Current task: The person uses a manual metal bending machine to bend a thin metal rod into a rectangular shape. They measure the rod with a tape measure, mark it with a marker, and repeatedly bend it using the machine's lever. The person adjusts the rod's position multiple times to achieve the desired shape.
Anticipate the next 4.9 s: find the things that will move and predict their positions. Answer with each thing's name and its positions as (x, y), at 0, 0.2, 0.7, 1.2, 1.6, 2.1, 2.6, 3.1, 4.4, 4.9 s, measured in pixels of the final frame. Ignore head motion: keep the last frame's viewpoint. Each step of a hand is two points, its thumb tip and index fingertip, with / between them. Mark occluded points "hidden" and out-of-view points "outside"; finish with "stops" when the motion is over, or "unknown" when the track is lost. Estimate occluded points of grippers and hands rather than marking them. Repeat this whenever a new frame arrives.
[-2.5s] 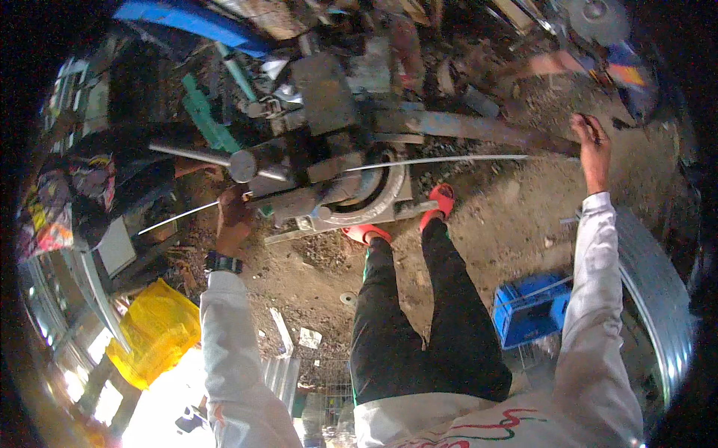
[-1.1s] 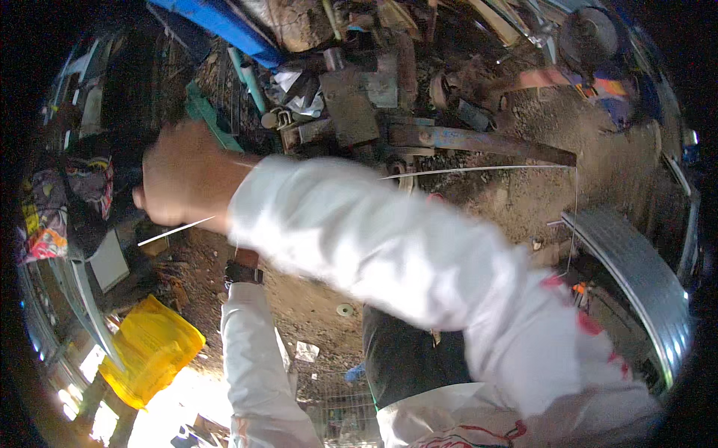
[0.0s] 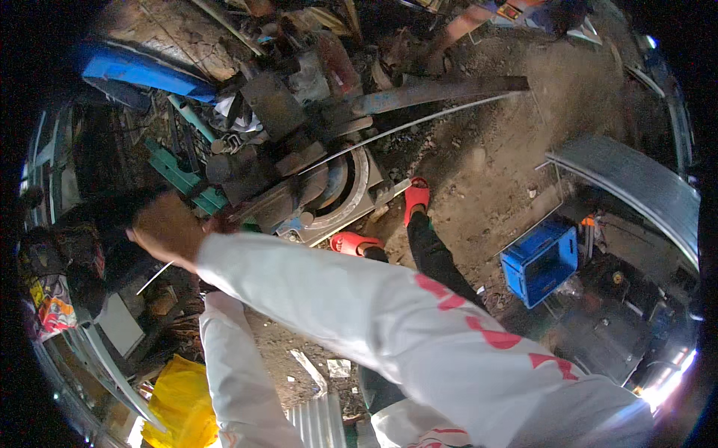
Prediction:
thin silver metal rod: (421, 120) (423, 117) (432, 119) (209, 226) (430, 122) (396, 128) (409, 124) (431, 179) (372, 244) (369, 240)
long flat steel bending lever: (443, 90) (443, 90) (443, 90) (443, 90) (443, 90) (419, 97) (441, 111) (453, 180) (388, 238) (389, 241)
round steel clamp handle: (208, 225) (191, 172) (217, 162) (206, 166) (192, 172) stops
left hand: (235, 219)/(236, 226) (244, 214)/(245, 219) (255, 208)/(254, 209) (270, 192)/(265, 191) (260, 206)/(258, 200) (214, 244)/(207, 230) (225, 221)/(223, 219) (240, 198)/(242, 184) (244, 186)/(248, 187) (242, 180)/(246, 180)
right hand: (138, 228)/(150, 222) (139, 195)/(146, 192) (140, 197)/(137, 179) (165, 200)/(164, 188) (492, 28)/(484, 29) (506, 69)/(501, 72) (537, 111)/(528, 118) (527, 239)/(519, 242) (427, 350)/(429, 329) (413, 349)/(419, 336)

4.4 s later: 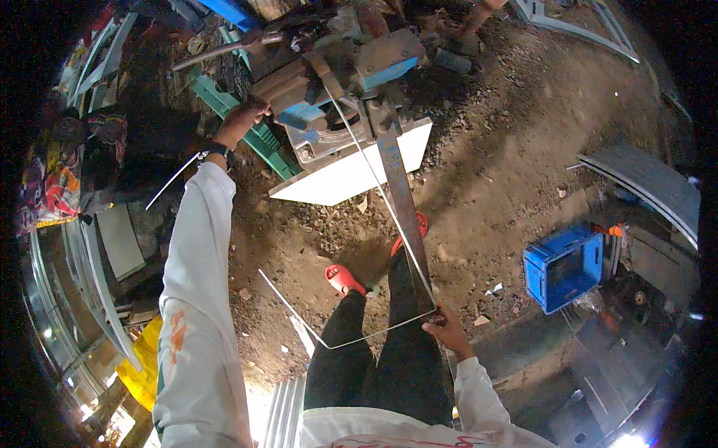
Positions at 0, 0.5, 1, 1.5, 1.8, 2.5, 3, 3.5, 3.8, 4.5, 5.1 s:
thin silver metal rod: (381, 193) (380, 191) (374, 197) (369, 194) (379, 193) (388, 199) (390, 198) (386, 200) (381, 198) (379, 208) (377, 198)
long flat steel bending lever: (402, 202) (400, 205) (390, 207) (407, 207) (418, 200) (423, 194) (423, 198) (397, 205) (394, 206) stops
left hand: (263, 108)/(267, 113) (262, 106)/(266, 111) (272, 98)/(271, 110) (267, 102)/(271, 110) (269, 104)/(274, 108) (264, 292)/(276, 287) (274, 304)/(303, 295) (276, 313)/(304, 307) (280, 316)/(306, 310) (278, 324)/(301, 318) (298, 332)/(307, 329)
right hand: (427, 321)/(433, 300) (411, 317)/(421, 305) (378, 322)/(401, 316) (417, 314)/(435, 303) (438, 321)/(450, 302) (439, 308)/(444, 300) (439, 311)/(445, 294) (418, 332)/(419, 308) (415, 335)/(416, 307) (431, 324)/(433, 304) (404, 323)/(407, 321)

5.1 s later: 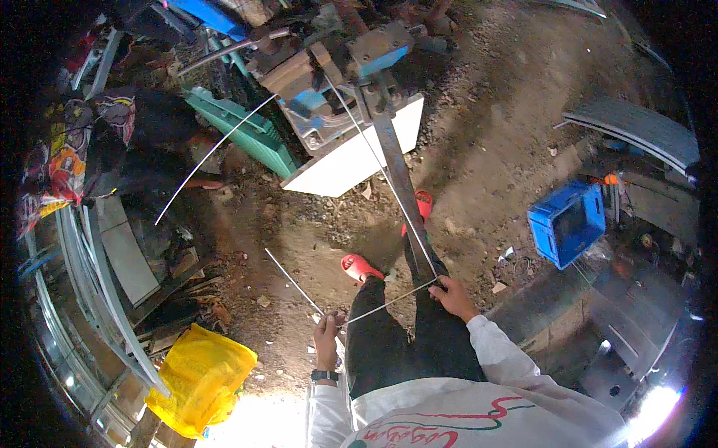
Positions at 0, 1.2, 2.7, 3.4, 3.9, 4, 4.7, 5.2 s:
thin silver metal rod: (385, 176) (399, 186) (408, 200) (408, 201) (414, 192) (413, 193) (426, 175) (436, 158)
long flat steel bending lever: (401, 183) (436, 114) (431, 18) stops
round steel clamp handle: (230, 49) (230, 49) (230, 49) (230, 49) (230, 49) (230, 49) (175, 167) (288, 33)
left hand: (328, 316)/(337, 312) (353, 326)/(363, 314) (404, 314)/(421, 294) (405, 314)/(421, 296) (408, 311)/(424, 293) (406, 309)/(423, 291) (400, 313)/(417, 291) (402, 307)/(418, 285)
right hand: (430, 289)/(432, 288) (453, 118)/(460, 112) (279, 14)/(277, 24) (274, 20)/(294, 19) (227, 30)/(252, 18) (183, 65)/(213, 56) (187, 150)/(182, 145) (209, 94)/(213, 86)

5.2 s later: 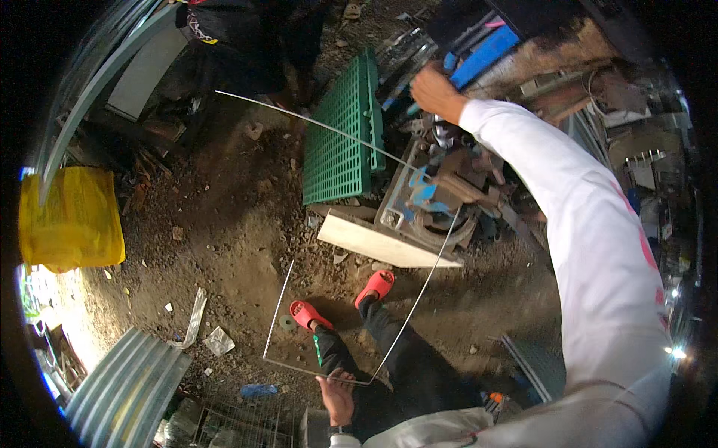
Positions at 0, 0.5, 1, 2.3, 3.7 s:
thin silver metal rod: (420, 297) (423, 294) (434, 300) (348, 383) outside
round steel clamp handle: (466, 137) (472, 185) (472, 185) (472, 185) hidden
left hand: (316, 376)/(340, 369) (318, 376)/(343, 370) (321, 378)/(340, 379) (245, 426)/(251, 427) outside
right hand: (400, 101)/(406, 100) (472, 24)/(446, 48) (376, 135)/(380, 142) (438, 355)/(422, 354) unknown

